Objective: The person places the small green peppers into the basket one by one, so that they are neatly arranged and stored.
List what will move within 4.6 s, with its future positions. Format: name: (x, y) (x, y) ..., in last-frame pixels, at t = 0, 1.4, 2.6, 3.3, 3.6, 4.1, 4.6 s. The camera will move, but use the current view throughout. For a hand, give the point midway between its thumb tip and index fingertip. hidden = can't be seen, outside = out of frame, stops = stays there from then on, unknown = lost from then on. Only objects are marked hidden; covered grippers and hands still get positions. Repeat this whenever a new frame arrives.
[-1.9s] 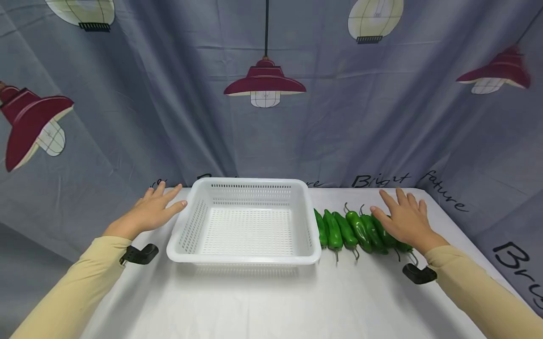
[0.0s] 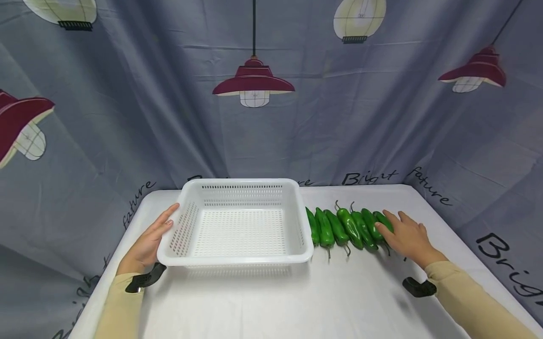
right hand: (387, 218) (410, 214) (396, 221) (398, 223) (402, 220) (398, 220) (404, 220)

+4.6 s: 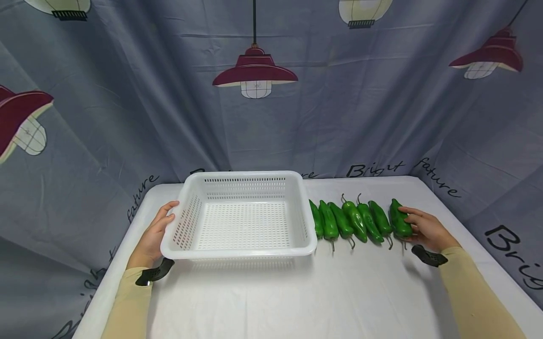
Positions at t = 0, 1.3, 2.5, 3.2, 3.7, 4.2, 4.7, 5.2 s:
small green pepper: (399, 219) (363, 204) (316, 191) (257, 190) (236, 194) (224, 210) (221, 221) (222, 223)
right hand: (410, 213) (372, 195) (323, 182) (264, 182) (242, 186) (226, 205) (223, 216) (225, 219)

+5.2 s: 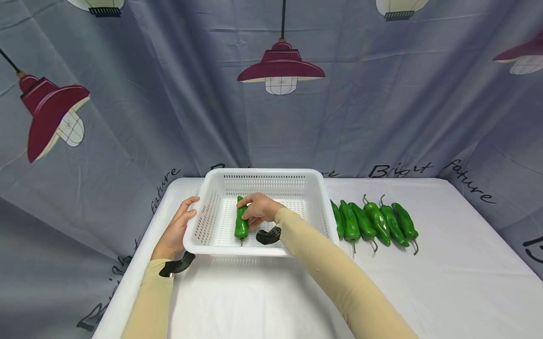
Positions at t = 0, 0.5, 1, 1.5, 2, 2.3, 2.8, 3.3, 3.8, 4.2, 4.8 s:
right hand: (244, 215) (243, 213) (250, 205) (297, 188) (390, 180) (432, 186) (451, 202) (440, 207) (431, 211) (419, 211) (413, 214)

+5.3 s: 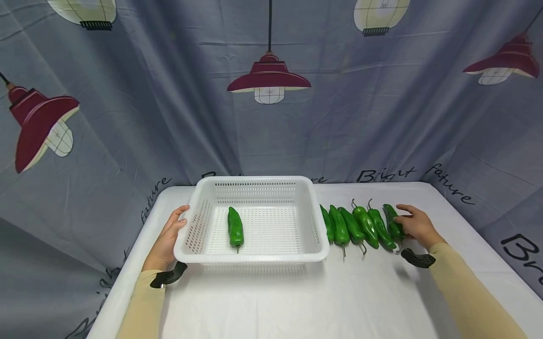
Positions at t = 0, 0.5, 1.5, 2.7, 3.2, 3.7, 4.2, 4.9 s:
small green pepper: (394, 223) (397, 222) (399, 223) (399, 223) (389, 210) (363, 203) (337, 203) (296, 197)
right hand: (405, 213) (405, 216) (407, 216) (406, 215) (398, 204) (374, 196) (345, 195) (304, 190)

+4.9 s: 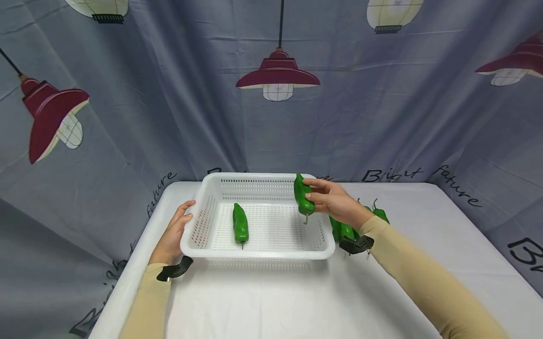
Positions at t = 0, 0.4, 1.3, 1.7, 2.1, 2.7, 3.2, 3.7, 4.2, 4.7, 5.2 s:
small green pepper: (303, 195) (281, 192) (260, 203) (256, 216) (251, 219) (248, 224) stops
right hand: (311, 189) (288, 185) (262, 200) (257, 211) (251, 214) (250, 221) (248, 220) (249, 220) (261, 210) (300, 199) (378, 196)

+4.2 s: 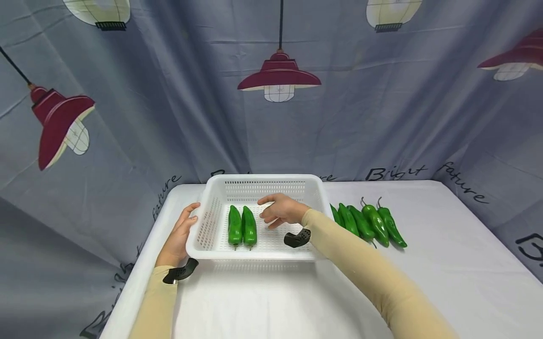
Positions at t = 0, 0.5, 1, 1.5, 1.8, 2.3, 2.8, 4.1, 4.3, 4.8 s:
right hand: (265, 211) (304, 199) (382, 194) (417, 208) (416, 210) (409, 214) (402, 216) (401, 219) stops

